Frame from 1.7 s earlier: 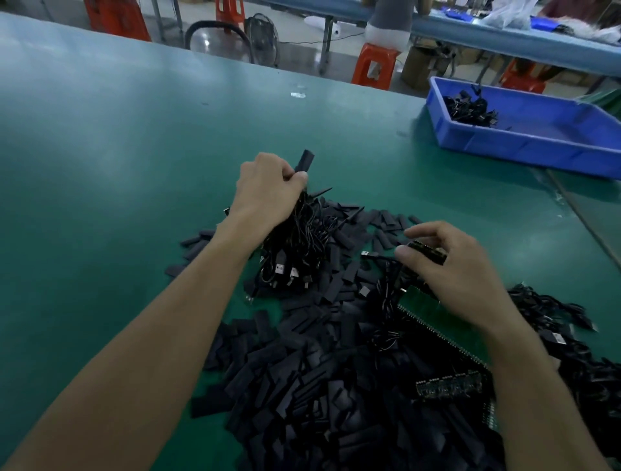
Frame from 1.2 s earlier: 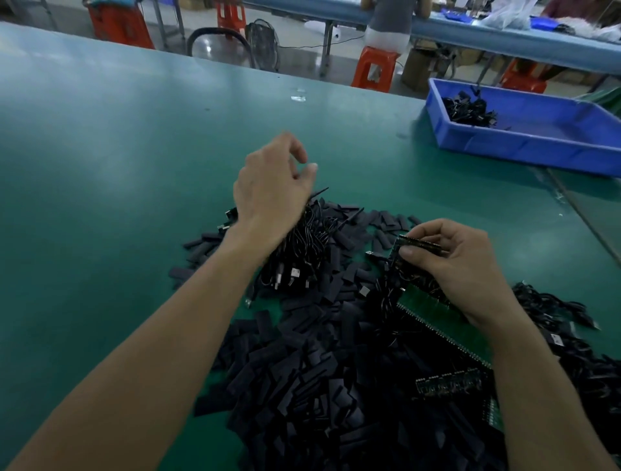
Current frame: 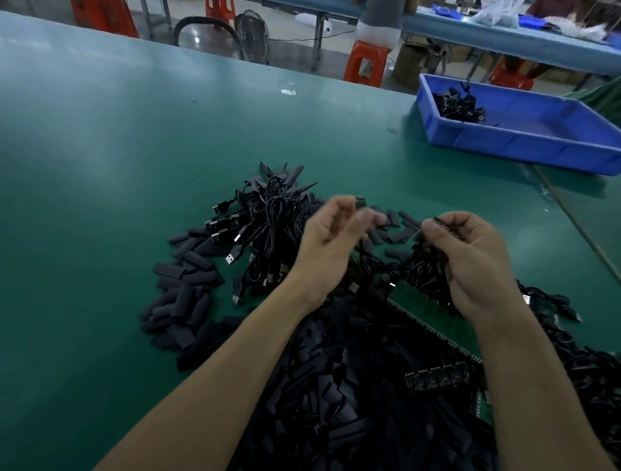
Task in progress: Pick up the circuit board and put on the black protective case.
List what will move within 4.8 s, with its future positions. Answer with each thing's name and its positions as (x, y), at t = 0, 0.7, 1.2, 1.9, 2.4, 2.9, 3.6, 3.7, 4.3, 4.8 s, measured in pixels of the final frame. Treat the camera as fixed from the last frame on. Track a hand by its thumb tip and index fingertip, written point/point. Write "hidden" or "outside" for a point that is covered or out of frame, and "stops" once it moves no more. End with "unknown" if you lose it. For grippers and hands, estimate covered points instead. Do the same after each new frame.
small circuit board with USB cable: (360, 202) (327, 222) (321, 233) (319, 244) (324, 239) (329, 239) (323, 247) (324, 251) (325, 256) (329, 248)
short circuit board strip with cables: (444, 228) (425, 248) (425, 248) (425, 248) hidden hidden hidden hidden hidden hidden
left hand: (369, 216)/(370, 218) (311, 223)/(330, 217) (307, 232)/(316, 232) (307, 240)/(306, 241) (306, 241)/(318, 239) (312, 242)/(325, 240) (310, 242)/(327, 245) (312, 245)/(328, 246) (315, 257)/(323, 253) (320, 244)/(315, 263)
right hand: (419, 223)/(435, 221) (325, 277)/(327, 270) (313, 285)/(333, 282) (334, 258)/(335, 236) (341, 248)/(342, 231) (336, 249)/(343, 225) (333, 257)/(331, 232) (333, 259)/(329, 235) (333, 263)/(335, 237) (333, 258)/(337, 237)

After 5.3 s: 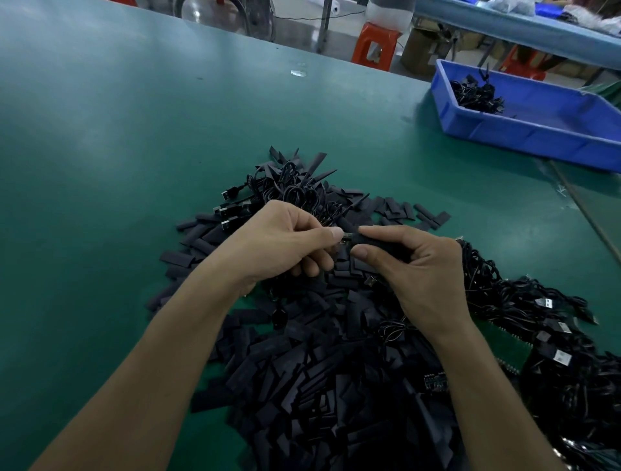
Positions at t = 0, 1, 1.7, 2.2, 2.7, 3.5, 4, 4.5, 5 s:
flat black protective sleeve: (376, 246) (377, 251) (362, 221) (348, 195) (300, 153) hidden hidden hidden hidden
small circuit board with USB cable: hidden hidden hidden hidden hidden hidden hidden (412, 259) (370, 213)
short circuit board strip with cables: hidden hidden hidden hidden (431, 260) (428, 251) (436, 247) (437, 248) (487, 211)
left hand: (340, 230)/(331, 253) (344, 244)/(345, 267) (337, 229)/(344, 251) (322, 201)/(327, 227) (306, 148)/(298, 171) (355, 142)/(340, 143) (416, 241)/(406, 249) (413, 237)/(422, 245) (355, 187)/(363, 200)
right hand: (355, 247)/(361, 222) (355, 249)/(357, 234) (366, 225)/(385, 203) (383, 222)/(392, 193) (395, 267)/(414, 266) (405, 252)/(423, 247) (413, 259)/(417, 249) (426, 247)/(415, 246) (467, 202)/(476, 203)

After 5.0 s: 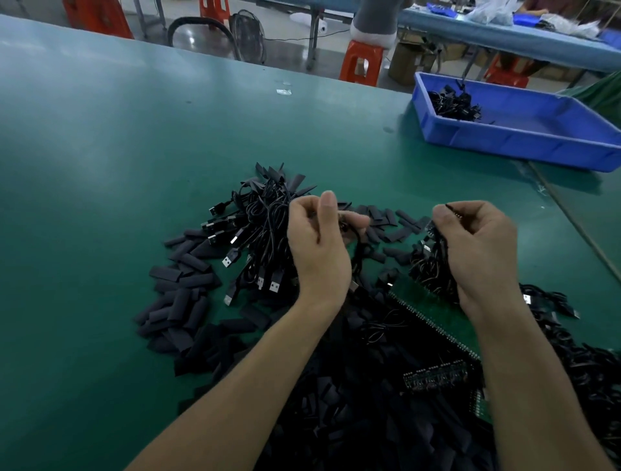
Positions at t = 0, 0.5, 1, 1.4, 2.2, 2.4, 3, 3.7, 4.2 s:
small circuit board with USB cable: (343, 221) (321, 179) (335, 247) (327, 232) (331, 236) (334, 239) (331, 241) (334, 250) (334, 246)
flat black protective sleeve: hidden hidden hidden (341, 252) (367, 245) (367, 246) (362, 247) stops
short circuit board strip with cables: (449, 215) (437, 231) (425, 247) stops
left hand: (326, 198)/(335, 210) (309, 184)/(340, 182) (324, 246)/(326, 249) (320, 234)/(320, 234) (324, 235)/(325, 240) (326, 238)/(327, 242) (323, 234)/(327, 244) (334, 246)/(324, 246) (326, 251)/(323, 249)
right hand: (435, 207)/(443, 207) (362, 267)/(364, 252) (334, 295)/(325, 284) (342, 257)/(340, 250) (345, 249)/(350, 231) (346, 247)/(351, 230) (339, 253)/(346, 230) (336, 258)/(333, 242) (344, 256)/(343, 236)

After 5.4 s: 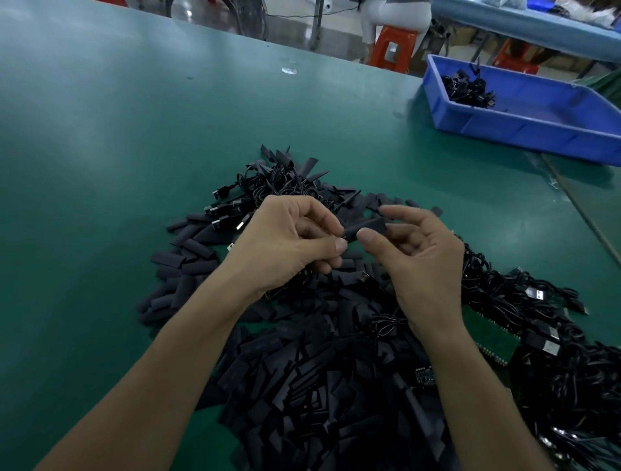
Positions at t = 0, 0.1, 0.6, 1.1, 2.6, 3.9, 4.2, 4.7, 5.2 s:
flat black protective sleeve: (366, 229) (363, 228) (356, 216) (330, 168) hidden hidden hidden hidden hidden
small circuit board with USB cable: hidden hidden hidden hidden hidden (408, 230) (358, 168) (169, 57) (337, 209)
short circuit board strip with cables: (445, 240) (445, 240) (445, 240) (445, 240) (402, 231) (463, 220) (508, 214) (501, 238) hidden
long green circuit board panel: (487, 335) (487, 335) (487, 335) (487, 335) (487, 335) (487, 335) (451, 312) (445, 323) hidden
left hand: (343, 247)/(336, 239) (342, 247)/(330, 237) (341, 238)/(319, 231) (320, 189)/(292, 187) (392, 216)/(380, 216) (410, 234)/(406, 233) (365, 173)/(369, 174) (186, 59)/(202, 89) (317, 214)/(341, 193)
right hand: (358, 232)/(378, 205) (360, 228)/(376, 206) (351, 222)/(371, 191) (414, 213)/(418, 184) (393, 226)/(398, 220) (465, 195)/(468, 201) (535, 200)/(536, 205) (512, 217)/(518, 218) (392, 228)/(369, 225)

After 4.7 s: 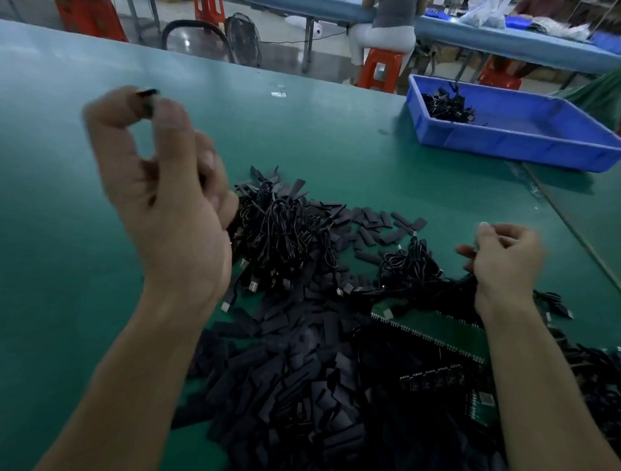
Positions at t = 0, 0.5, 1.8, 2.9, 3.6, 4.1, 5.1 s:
small circuit board with USB cable: (148, 100) (317, 225) (324, 234) (328, 238) (328, 241) (329, 243) hidden
flat black protective sleeve: hidden hidden (365, 239) (363, 245) (354, 250) stops
left hand: (163, 102)/(181, 125) (298, 231)/(320, 210) (308, 226)/(316, 236) (311, 230)/(321, 239) (326, 241)/(318, 243) (322, 243)/(321, 259) (326, 246)/(328, 264)
right hand: (487, 226)/(493, 226) (370, 241)/(348, 239) (345, 242)/(347, 225) (344, 244)/(347, 223) (335, 254)/(332, 231) (336, 253)/(337, 228) (335, 250)/(334, 234)

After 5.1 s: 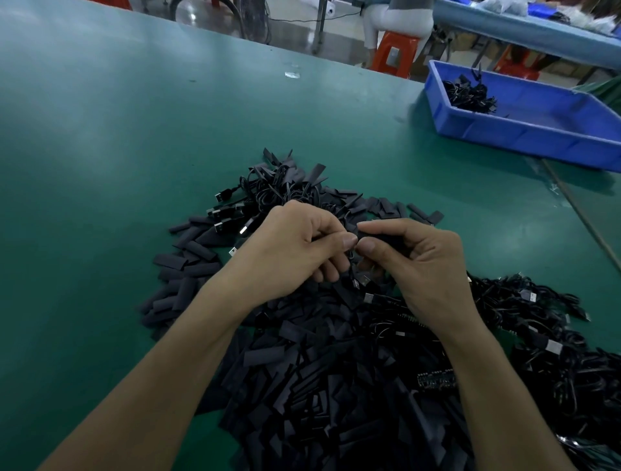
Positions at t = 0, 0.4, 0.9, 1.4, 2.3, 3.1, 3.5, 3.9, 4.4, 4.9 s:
flat black protective sleeve: (378, 241) (373, 227) (380, 204) (318, 115) hidden (298, 144) stops
small circuit board with USB cable: hidden hidden hidden hidden hidden hidden hidden (383, 224) (334, 203) (264, 108)
left hand: (349, 236)/(351, 254) (344, 232)/(350, 249) (354, 222)/(363, 236) (299, 129)/(306, 153) (299, 148)/(306, 136) (348, 272)/(358, 259) (350, 276)/(344, 270) (364, 265)/(366, 253) (320, 186)/(351, 205) (264, 117)/(309, 119)
right hand: (360, 240)/(359, 223) (378, 225)/(394, 210) (373, 208)/(399, 181) (394, 290)/(394, 268) (425, 232)/(422, 226) (400, 262)/(405, 231) (444, 252)/(424, 237) (392, 230)/(394, 212) (399, 216)/(392, 210) (371, 282)/(368, 272)

